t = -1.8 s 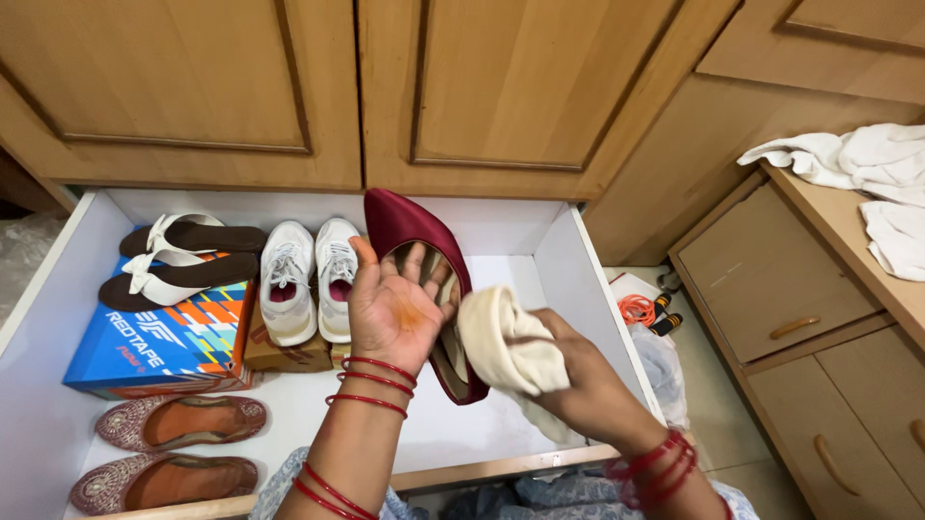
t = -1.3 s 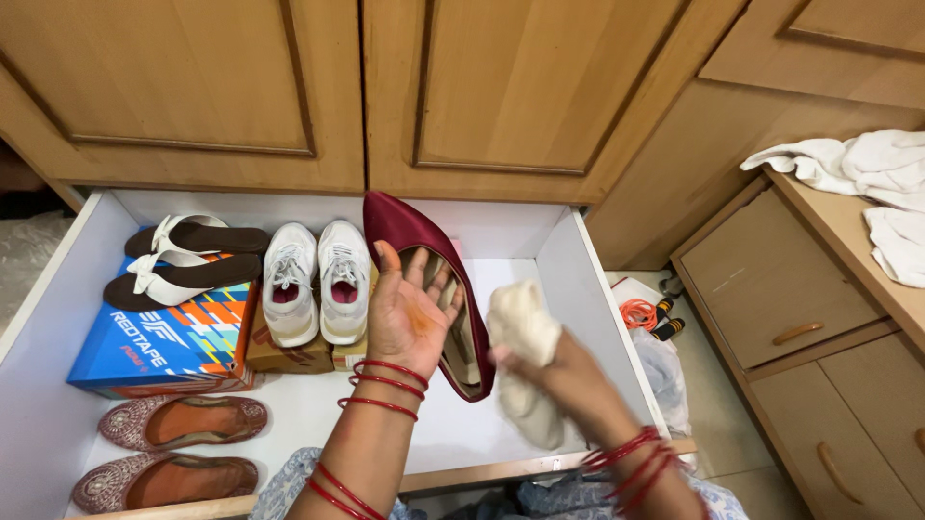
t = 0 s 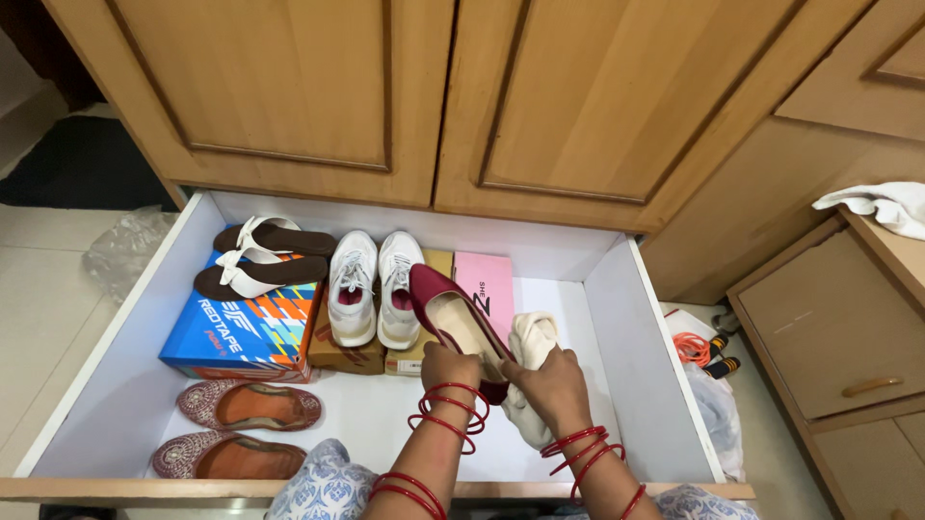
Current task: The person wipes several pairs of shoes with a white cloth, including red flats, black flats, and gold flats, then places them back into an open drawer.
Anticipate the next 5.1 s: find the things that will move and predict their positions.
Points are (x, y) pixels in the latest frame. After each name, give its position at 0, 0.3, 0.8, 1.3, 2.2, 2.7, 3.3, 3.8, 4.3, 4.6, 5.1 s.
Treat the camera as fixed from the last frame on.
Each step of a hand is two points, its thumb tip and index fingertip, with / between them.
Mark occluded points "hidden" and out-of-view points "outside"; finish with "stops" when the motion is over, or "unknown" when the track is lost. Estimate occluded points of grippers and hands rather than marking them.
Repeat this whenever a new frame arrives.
white wiping cloth: (530, 354) (519, 370) (514, 380) (519, 330) (509, 309) (511, 308) (466, 289) (361, 308) (119, 425) outside outside
red satin pointed shoe: (457, 324) (449, 321) (471, 322) (483, 300) (477, 293) stops
left hand: (473, 358)/(443, 354) (466, 363)/(441, 353) (482, 356)/(466, 343) (495, 344)/(469, 344) (501, 324)/(477, 327) (489, 323)/(471, 326) (454, 300)/(441, 302) (342, 313)/(344, 306) (93, 443)/(116, 432) outside outside
right hand: (502, 368)/(539, 365) (486, 382)/(520, 373) (505, 369)/(514, 364) (497, 336)/(511, 346) (490, 316)/(505, 321) (493, 308)/(514, 315) (473, 283)/(464, 284) (354, 328)/(345, 313) (93, 465)/(105, 452) outside outside

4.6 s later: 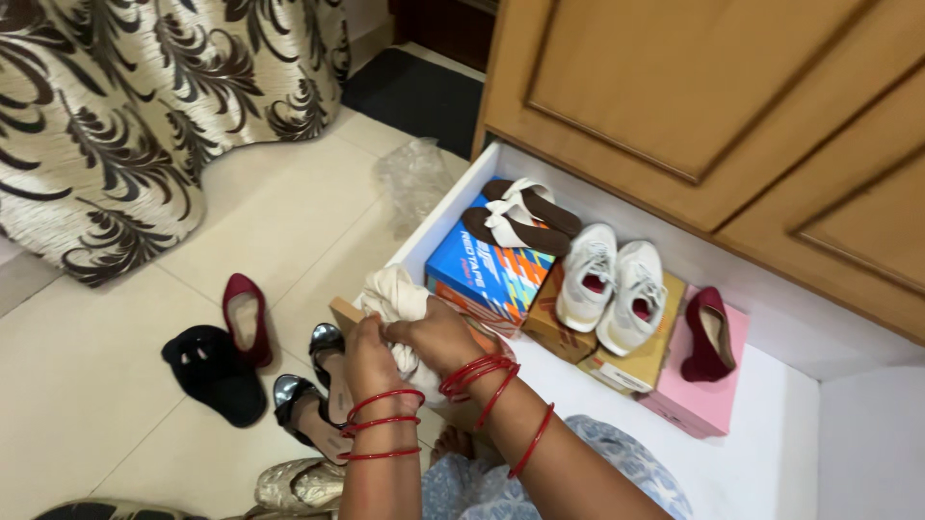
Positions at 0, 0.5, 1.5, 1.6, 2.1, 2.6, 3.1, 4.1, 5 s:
white wiping cloth: (396, 303) (320, 325) (283, 317) (283, 318) (269, 314) (271, 312) (303, 299) (638, 308) outside
red satin pointed shoe: (247, 319) (247, 319) (235, 318) (237, 317) (247, 324) (248, 337) (219, 295) (597, 215) (826, 367)
left hand: (369, 315)/(382, 305) (274, 343)/(287, 341) (272, 355)/(245, 342) (278, 354)/(250, 337) (263, 368)/(261, 368) (230, 339)/(225, 337) (176, 309)/(191, 320) (577, 315)/(583, 286) (832, 398)/(828, 358)
right hand: (388, 330)/(386, 311) (302, 335)/(316, 300) (273, 333)/(291, 294) (272, 331)/(290, 295) (257, 325)/(275, 289) (257, 323)/(269, 283) (286, 303)/(296, 262) (641, 367)/(659, 298) (920, 410)/outside

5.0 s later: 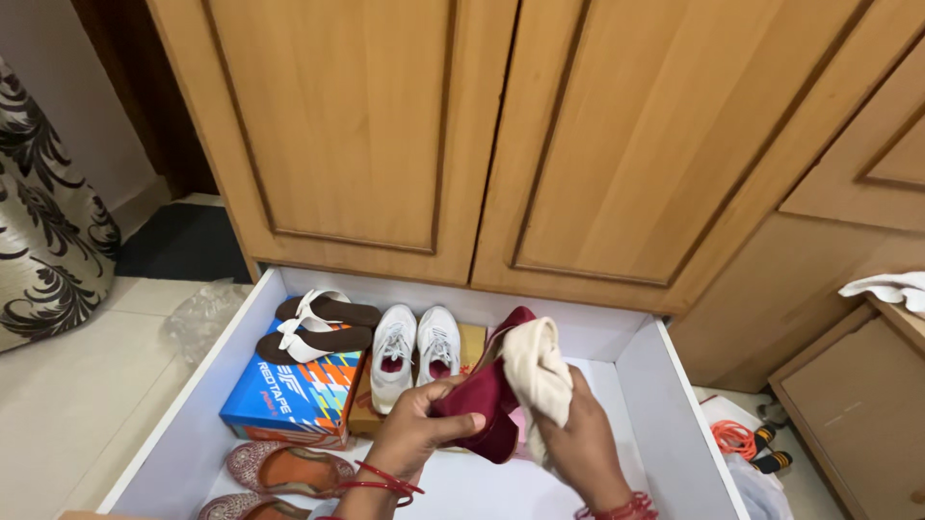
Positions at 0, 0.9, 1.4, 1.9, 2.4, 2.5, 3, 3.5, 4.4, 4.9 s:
white wiping cloth: (536, 371) (502, 410) (608, 365) (600, 378) (580, 348) (535, 351) (525, 357) (599, 334) (580, 356) (554, 349)
red satin pointed shoe: (488, 390) (528, 355) (522, 388) (529, 397) (504, 398) (493, 412) (497, 430) (516, 403) (495, 375) (499, 413)
left hand: (478, 420)/(481, 385) (473, 425)/(484, 394) (482, 456)/(481, 446) (507, 419)/(468, 356) (488, 406)/(464, 357) (488, 410)/(467, 356) (490, 413)/(473, 360) (494, 413)/(481, 352) (467, 376)/(470, 369) (490, 389)/(492, 377)
right hand: (533, 402)/(539, 362) (525, 463)/(503, 413) (576, 361)/(599, 347) (564, 386)/(578, 344) (557, 378)/(586, 345) (543, 396)/(541, 352) (537, 407)/(525, 362) (546, 373)/(608, 338) (561, 392)/(580, 354) (556, 389)/(574, 340)

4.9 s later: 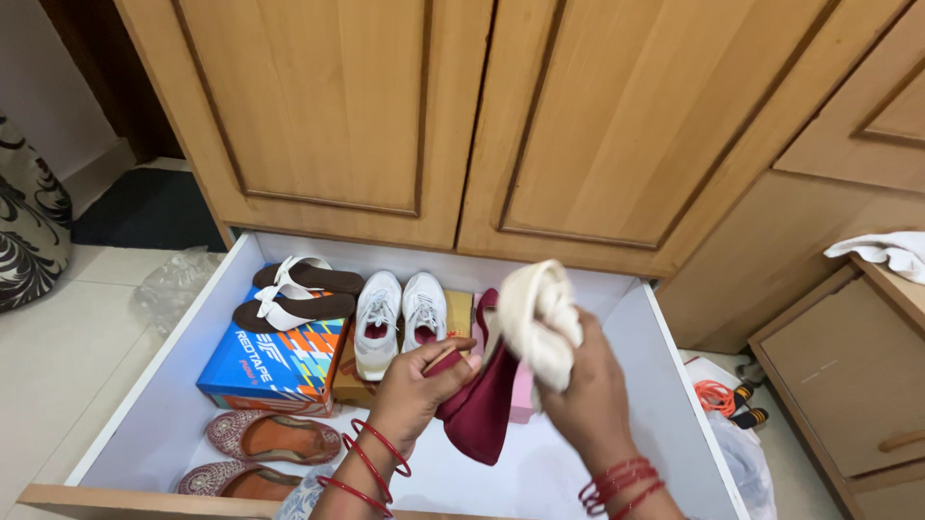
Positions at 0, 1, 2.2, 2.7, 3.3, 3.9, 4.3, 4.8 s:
white wiping cloth: (539, 321) (473, 377) (537, 351) (584, 417) (587, 304) (540, 343) (544, 321) (574, 300)
red satin pointed shoe: (481, 387) (454, 305) (491, 350) (470, 333) (505, 327) (482, 359) (485, 388) (490, 378)
left hand: (473, 363)/(475, 350) (431, 341)/(438, 356) (440, 343)/(461, 351) (428, 338)/(437, 337) (484, 374)/(465, 362) (451, 348)/(455, 356) (458, 360)/(464, 367) (443, 359)/(457, 366)
right hand: (541, 362)/(560, 311) (494, 436)/(465, 376) (535, 395)/(529, 353) (592, 447)/(569, 386) (568, 332)/(581, 301) (533, 390)/(552, 329) (550, 373)/(559, 320) (570, 333)/(590, 304)

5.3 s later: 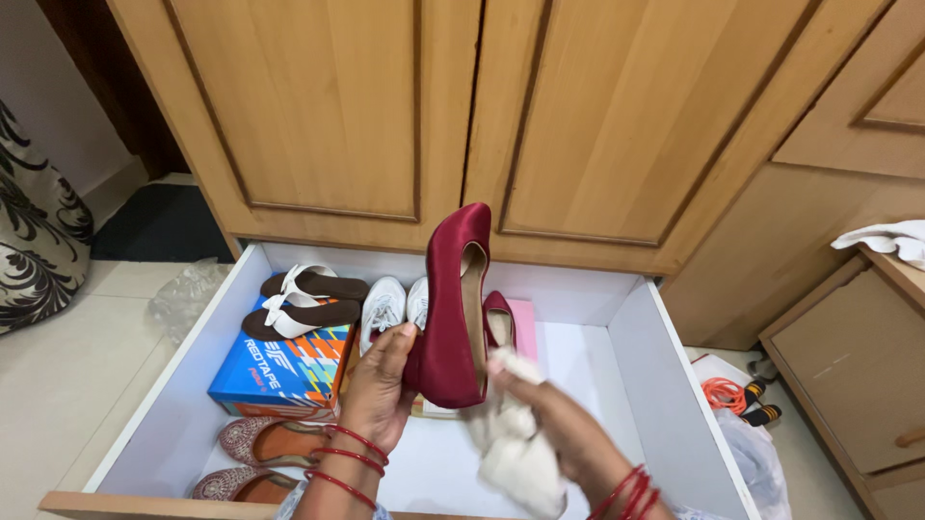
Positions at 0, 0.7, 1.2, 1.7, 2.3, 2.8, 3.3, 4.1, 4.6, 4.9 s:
white wiping cloth: (513, 441) (491, 436) (500, 370) (500, 349) (499, 360) (507, 369) (499, 378) (498, 362) (482, 335) (473, 326)
red satin pointed shoe: (455, 306) (472, 341) (472, 333) (472, 328) (470, 324) (469, 323) (469, 319) (470, 321) (466, 327) (466, 327)
left hand: (405, 333)/(419, 330) (459, 384)/(438, 383) (472, 376)/(468, 384) (473, 360)/(458, 369) (477, 356)/(449, 366) (469, 352)/(463, 364) (468, 345)/(460, 347) (470, 345)/(451, 364) (474, 336)/(476, 337) (456, 320)/(461, 332)
right hand: (500, 370)/(479, 371) (488, 397)/(498, 404) (480, 378)/(493, 384) (478, 349)/(490, 364) (491, 358)/(516, 345) (503, 364)/(516, 346) (501, 366)/(504, 353) (490, 360)/(522, 350) (488, 330)/(482, 325) (467, 337)/(464, 314)

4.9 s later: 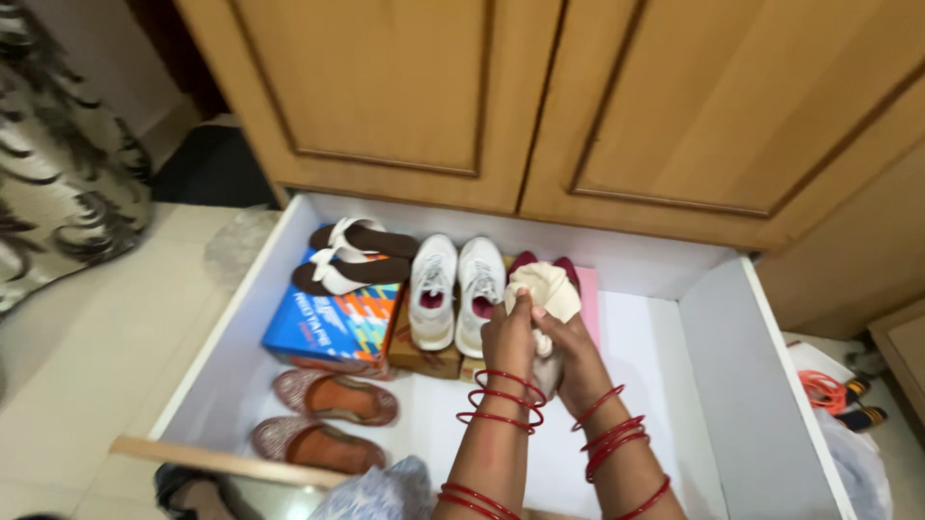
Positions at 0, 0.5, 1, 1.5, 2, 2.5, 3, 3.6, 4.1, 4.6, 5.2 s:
white wiping cloth: (542, 298) (466, 321) (317, 384) (282, 390) (427, 322) (401, 329) (131, 490) outside outside outside outside
left hand: (523, 289)/(524, 301) (436, 304)/(448, 304) (246, 378)/(279, 344) (239, 402)/(265, 369) (411, 336)/(417, 308) (379, 344)/(387, 318) (84, 516)/(120, 490) outside outside outside outside
right hand: (539, 311)/(534, 283) (445, 353)/(455, 307) (283, 414)/(302, 344) (254, 449)/(265, 377) (423, 352)/(425, 314) (397, 355)/(395, 317) outside/(108, 473) outside outside outside outside

